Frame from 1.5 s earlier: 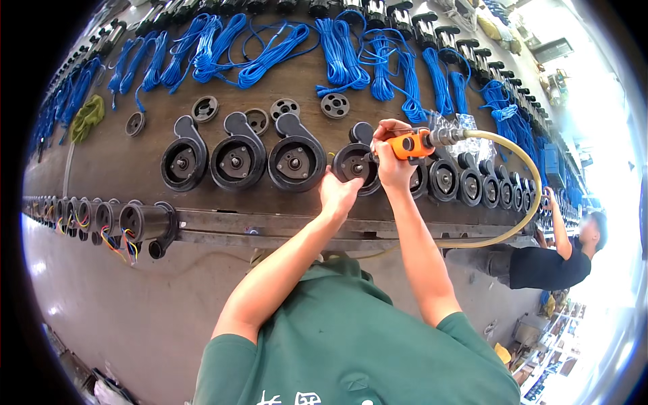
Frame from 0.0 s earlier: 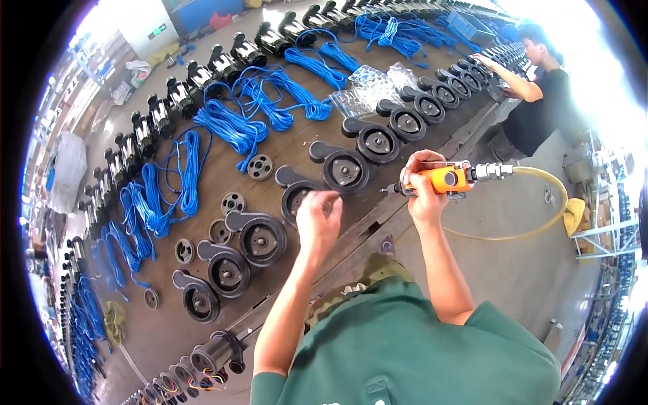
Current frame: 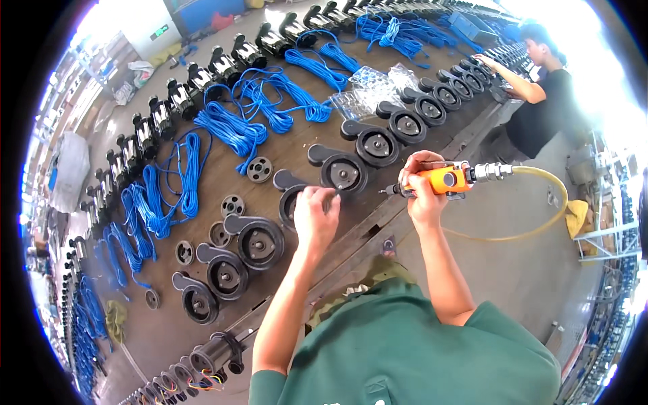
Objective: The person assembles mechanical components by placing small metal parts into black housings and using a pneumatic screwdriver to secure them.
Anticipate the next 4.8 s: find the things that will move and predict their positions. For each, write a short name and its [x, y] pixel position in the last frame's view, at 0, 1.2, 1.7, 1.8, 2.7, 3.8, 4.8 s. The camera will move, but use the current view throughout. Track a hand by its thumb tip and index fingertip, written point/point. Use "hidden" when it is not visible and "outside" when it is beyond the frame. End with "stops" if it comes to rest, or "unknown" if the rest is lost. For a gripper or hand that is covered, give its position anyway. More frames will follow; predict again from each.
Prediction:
orange pneumatic screwdriver: [446, 180] [404, 129] [371, 135] [373, 137] [356, 123] [359, 118] [352, 123]
left hand: [339, 202]/[331, 193] [341, 195]/[327, 171] [344, 192]/[327, 173] [344, 195]/[327, 176] stops
right hand: [412, 175]/[416, 156] [374, 139]/[372, 121] [347, 151]/[343, 137] [348, 153]/[344, 140] [332, 141]/[330, 129] [335, 135]/[332, 124] [331, 142]/[327, 132]

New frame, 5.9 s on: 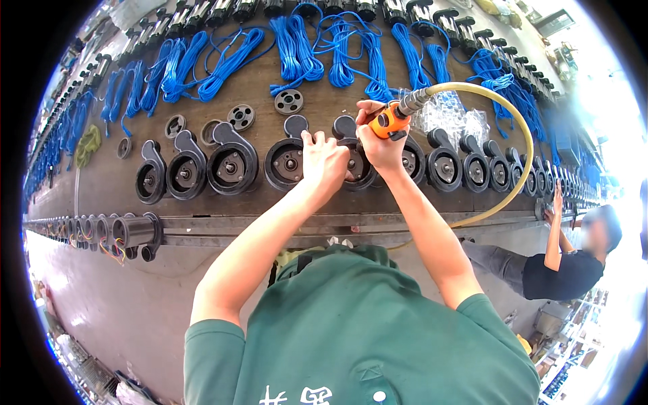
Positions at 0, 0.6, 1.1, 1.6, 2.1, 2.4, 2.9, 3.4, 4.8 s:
orange pneumatic screwdriver: [389, 120] [410, 153] [401, 155] [400, 146] [385, 137] [382, 137] [372, 141] [369, 138] [410, 139]
left hand: [347, 176]/[338, 160] [347, 175]/[339, 158] [347, 176]/[339, 158] [339, 182]/[335, 178] [347, 177]/[339, 171] stops
right hand: [360, 125]/[361, 112] [376, 154]/[379, 139] [369, 157]/[373, 144] [362, 145]/[367, 129] [350, 140]/[352, 124] [349, 144]/[350, 127] [338, 148]/[341, 135] [336, 145]/[337, 130] [377, 138]/[377, 117]

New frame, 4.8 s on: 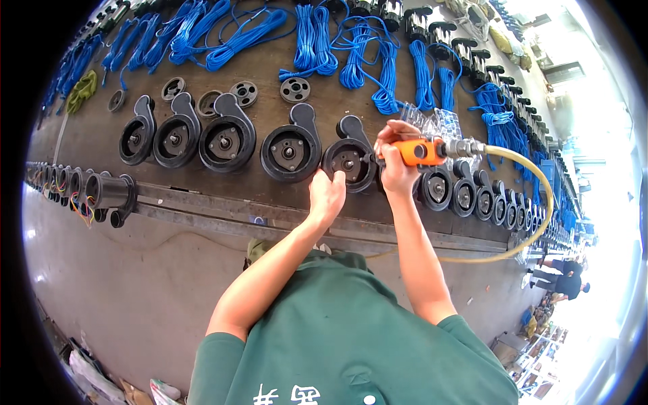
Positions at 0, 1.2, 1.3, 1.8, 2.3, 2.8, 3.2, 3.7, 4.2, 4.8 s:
orange pneumatic screwdriver: [417, 153] [447, 199] [465, 211] [470, 220] [470, 209] [465, 204] [465, 189] [454, 174] [456, 162] [451, 156]
left hand: [339, 172]/[331, 171] [354, 200]/[353, 210] [370, 214]/[368, 221] [385, 170]/[398, 161] [385, 183]/[380, 168] [384, 185]/[383, 161] [383, 185]/[388, 158] [384, 186]/[381, 166] [383, 184]/[380, 166] [380, 183]/[379, 166]
right hand: [385, 144]/[390, 124] [411, 179]/[425, 160] [438, 188]/[454, 173] [456, 201]/[467, 195] [455, 190]/[466, 185] [448, 186]/[460, 180] [446, 172]/[458, 166] [432, 163]/[441, 155] [433, 149]/[442, 142] [429, 145]/[436, 138]

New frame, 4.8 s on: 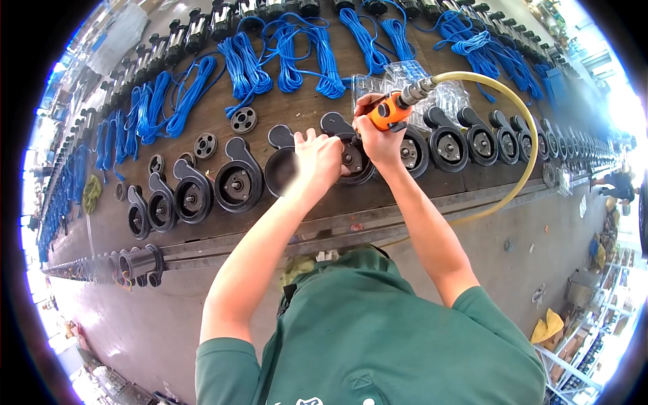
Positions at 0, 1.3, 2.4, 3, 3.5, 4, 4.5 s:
orange pneumatic screwdriver: [389, 112] [408, 134] [405, 140] [405, 140] [398, 111] [398, 113] [386, 114]
left hand: [343, 172]/[335, 155] [345, 170]/[336, 156] [346, 170]/[336, 157] [346, 165]/[334, 153] [349, 170]/[347, 178] stops
right hand: [356, 114]/[360, 103] [373, 136]/[377, 123] [370, 141]/[375, 129] [369, 138]/[373, 123] [362, 116]/[366, 101] [363, 117]/[366, 102] [352, 121]/[356, 109]

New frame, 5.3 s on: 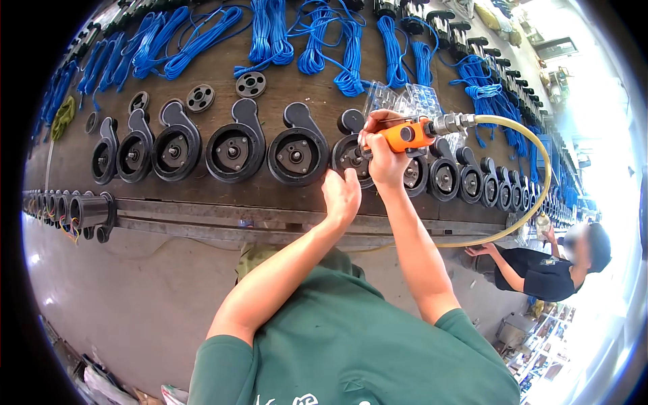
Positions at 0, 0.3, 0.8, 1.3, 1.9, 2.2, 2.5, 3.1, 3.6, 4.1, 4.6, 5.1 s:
orange pneumatic screwdriver: [407, 136] [399, 138] [386, 144] [378, 141] [426, 165] [422, 167] [417, 168] [407, 152] [411, 153] [439, 152] [412, 159] [403, 169]
left hand: [349, 169]/[339, 174] [349, 169]/[339, 174] [348, 168]/[339, 177] [348, 167]/[339, 171] [348, 166]/[338, 173] [347, 168]/[338, 175] [349, 170]/[340, 177] [338, 183]/[339, 179] [332, 189]/[327, 184] [378, 208]/[375, 201] [466, 171]/[467, 132] [453, 186]/[453, 165]
right hand: [367, 133]/[374, 115] [362, 136]/[367, 119] [351, 143]/[357, 130] [346, 142]/[349, 124] [392, 155]/[401, 139] [389, 157]/[396, 141] [385, 159]/[394, 147] [377, 163]/[373, 146] [380, 170]/[376, 153] [405, 158]/[409, 135] [391, 166]/[396, 145] [379, 176]/[391, 158]

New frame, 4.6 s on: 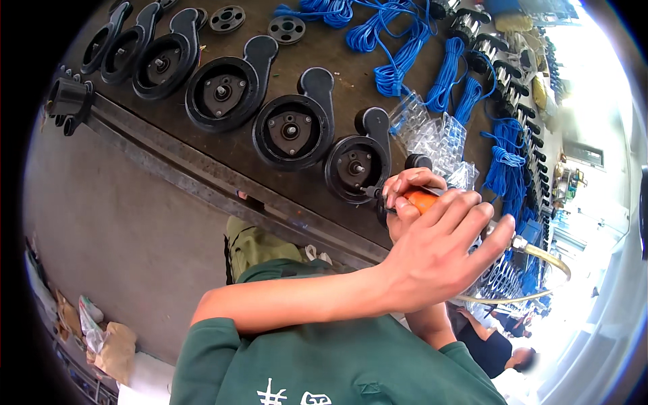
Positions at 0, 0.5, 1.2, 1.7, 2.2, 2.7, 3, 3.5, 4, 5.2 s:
orange pneumatic screwdriver: [425, 204] [412, 212] [417, 221] [437, 232] [407, 332] [432, 355] [422, 354] [430, 342] [470, 331] [454, 248]
left hand: [478, 252]/[509, 217] [457, 262]/[472, 241] [493, 257]/[472, 254] [481, 294]/[502, 266] [400, 342]/[422, 346] [463, 275]/[463, 272] [469, 257]/[471, 255] [475, 268]/[474, 268] [458, 286]/[453, 286] [366, 217]/[363, 192]
right hand: [397, 198]/[416, 179] [378, 203]/[404, 192] [384, 215]/[403, 204] [407, 230]/[435, 213] [414, 325]/[409, 310] [436, 346]/[439, 347] [425, 348]/[425, 349] [434, 335]/[434, 335] [469, 323]/[476, 321] [419, 229]/[444, 212]

